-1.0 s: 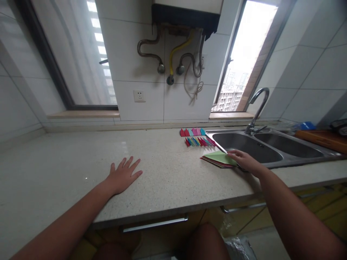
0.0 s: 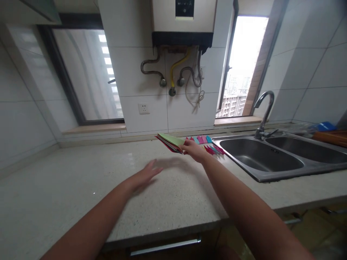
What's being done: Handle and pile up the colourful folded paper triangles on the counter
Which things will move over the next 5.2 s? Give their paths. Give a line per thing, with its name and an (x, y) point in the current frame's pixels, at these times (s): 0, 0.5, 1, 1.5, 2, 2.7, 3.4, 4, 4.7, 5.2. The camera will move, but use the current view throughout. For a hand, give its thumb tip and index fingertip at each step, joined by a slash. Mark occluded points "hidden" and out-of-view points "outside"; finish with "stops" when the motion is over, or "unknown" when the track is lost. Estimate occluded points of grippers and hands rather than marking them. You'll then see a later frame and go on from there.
light green paper airplane: (173, 140) (155, 154) (156, 157) (155, 159) (164, 145) (161, 149) (161, 149) hidden hidden hidden
light green paper airplane: hidden hidden hidden hidden (154, 163) (155, 158) (162, 151) stops
red paper airplane: hidden hidden hidden hidden hidden (153, 168) (153, 165) (159, 147) (155, 153) (155, 153)
yellow paper airplane: hidden hidden hidden hidden hidden hidden hidden (150, 162) (152, 164) (156, 156)
left hand: (161, 167)/(157, 159) (155, 155)/(155, 150) (152, 157)/(154, 156) (152, 156)/(153, 156) (150, 156)/(151, 157) (149, 155)/(152, 155) (150, 155)/(152, 154) (146, 153)/(147, 153) (149, 155)/(152, 154) (148, 154)/(151, 153)
right hand: (179, 147)/(177, 147) (163, 158)/(163, 162) (164, 157)/(164, 161) (163, 159)/(163, 162) (171, 145)/(169, 146) (163, 154)/(164, 159) (157, 163)/(160, 167) (167, 147)/(165, 148) (157, 163)/(159, 166) (163, 154)/(164, 157)

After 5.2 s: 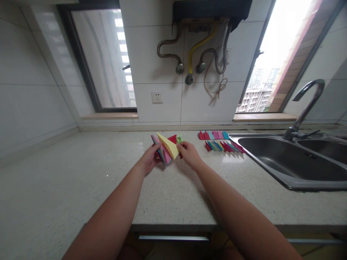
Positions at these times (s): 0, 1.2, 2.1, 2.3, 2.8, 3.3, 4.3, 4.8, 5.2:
yellow paper airplane: (170, 147) (175, 164) stops
pink paper airplane: (166, 156) (167, 149) hidden hidden (187, 159) stops
lavender paper airplane: hidden hidden (166, 150) (167, 149) (181, 141) hidden hidden (182, 154) (182, 154)
yellow paper airplane: hidden hidden hidden hidden (165, 150) (165, 151) (174, 143) (177, 139) (174, 141)
blue paper airplane: hidden hidden hidden hidden hidden hidden (167, 152) (158, 147) (155, 148)
red paper airplane: hidden hidden hidden hidden hidden hidden (159, 151) (149, 148) (150, 155)
left hand: (161, 144)/(164, 143) (159, 143)/(165, 144) (160, 143)/(164, 141) (160, 144)/(164, 142) (159, 142)/(164, 141) (160, 143)/(163, 139) (158, 142)/(161, 139) (147, 139)/(145, 139) (144, 140)/(133, 136)
right hand: (177, 145)/(177, 149) (175, 148)/(175, 153) (178, 146)/(178, 148) (173, 148)/(175, 154) (187, 138)/(187, 141) (171, 150)/(172, 154) (182, 140)/(181, 142) (183, 140)/(184, 139) (184, 138)/(185, 141)

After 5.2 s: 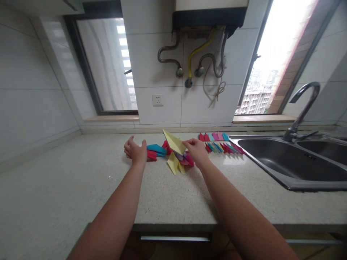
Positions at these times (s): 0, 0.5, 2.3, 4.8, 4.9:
yellow paper airplane: (175, 142) (167, 144) (186, 147) stops
bunch of small multicoloured paper triangles: (224, 148) (224, 148) hidden (164, 161) (164, 161)
bunch of small red, pink and blue folded papers: (214, 136) (214, 136) (214, 136) hidden (171, 134)
left hand: (145, 142)/(135, 138) (165, 144)/(167, 143) (150, 145)/(149, 148) (149, 144)/(153, 145) (149, 144)/(153, 145)
right hand: (184, 140)/(185, 142) (176, 145)/(177, 146) unknown

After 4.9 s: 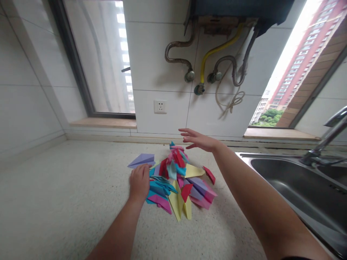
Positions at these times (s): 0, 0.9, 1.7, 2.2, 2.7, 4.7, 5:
blue paper airplane: (156, 188) (156, 188) (156, 188) (158, 178) hidden (132, 151) (130, 151)
bunch of small multicoloured paper triangles: (163, 189) (163, 189) (163, 189) (167, 186) (162, 155) (138, 167) (135, 170)
bunch of small red, pink and blue folded papers: (177, 158) (168, 171) (168, 171) (168, 168) (164, 141) (144, 152) (141, 154)
left hand: (147, 167)/(152, 167) (145, 166)/(150, 164) (159, 238)/(157, 186) (162, 184)/(150, 161) unknown
right hand: (185, 138)/(180, 130) (190, 154)/(190, 151) (204, 174)/(205, 169) (176, 167)/(172, 166) (173, 129)/(165, 132) (152, 179)/(149, 161) (170, 159)/(169, 155)

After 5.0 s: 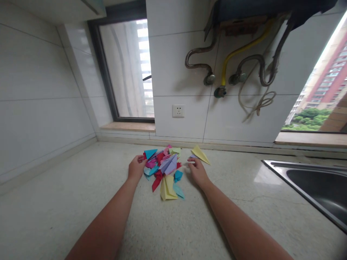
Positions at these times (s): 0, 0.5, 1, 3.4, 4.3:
blue paper airplane: (150, 154) (153, 147) (138, 154) stops
red paper airplane: (142, 158) (147, 152) (146, 156) (139, 158) (139, 158)
left hand: (147, 159)/(144, 157) (136, 154)/(136, 151) (139, 155)/(137, 151) (127, 152)/(130, 152) (149, 167)/(148, 166)
right hand: (189, 163)/(188, 160) (189, 164)/(187, 161) (189, 164)/(187, 161) (177, 169)/(179, 153) (180, 188)/(176, 180)

